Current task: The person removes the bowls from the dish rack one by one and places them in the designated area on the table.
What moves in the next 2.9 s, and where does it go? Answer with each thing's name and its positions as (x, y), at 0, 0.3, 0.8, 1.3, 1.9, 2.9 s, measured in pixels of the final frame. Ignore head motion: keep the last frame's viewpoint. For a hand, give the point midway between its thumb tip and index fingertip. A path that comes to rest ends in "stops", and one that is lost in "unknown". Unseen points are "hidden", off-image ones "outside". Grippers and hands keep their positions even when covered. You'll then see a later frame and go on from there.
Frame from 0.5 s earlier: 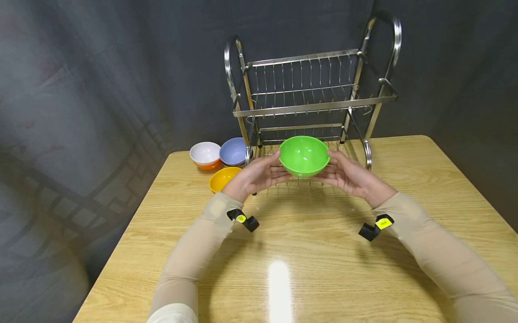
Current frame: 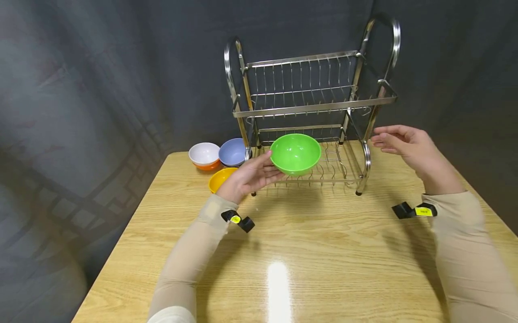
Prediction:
green plastic bowl: (295, 153) (295, 157) (247, 146) (178, 163) (190, 182) (195, 183)
left hand: (280, 155) (279, 157) (232, 147) (165, 165) (177, 183) (184, 181)
right hand: (379, 134) (374, 152) (372, 158) stops

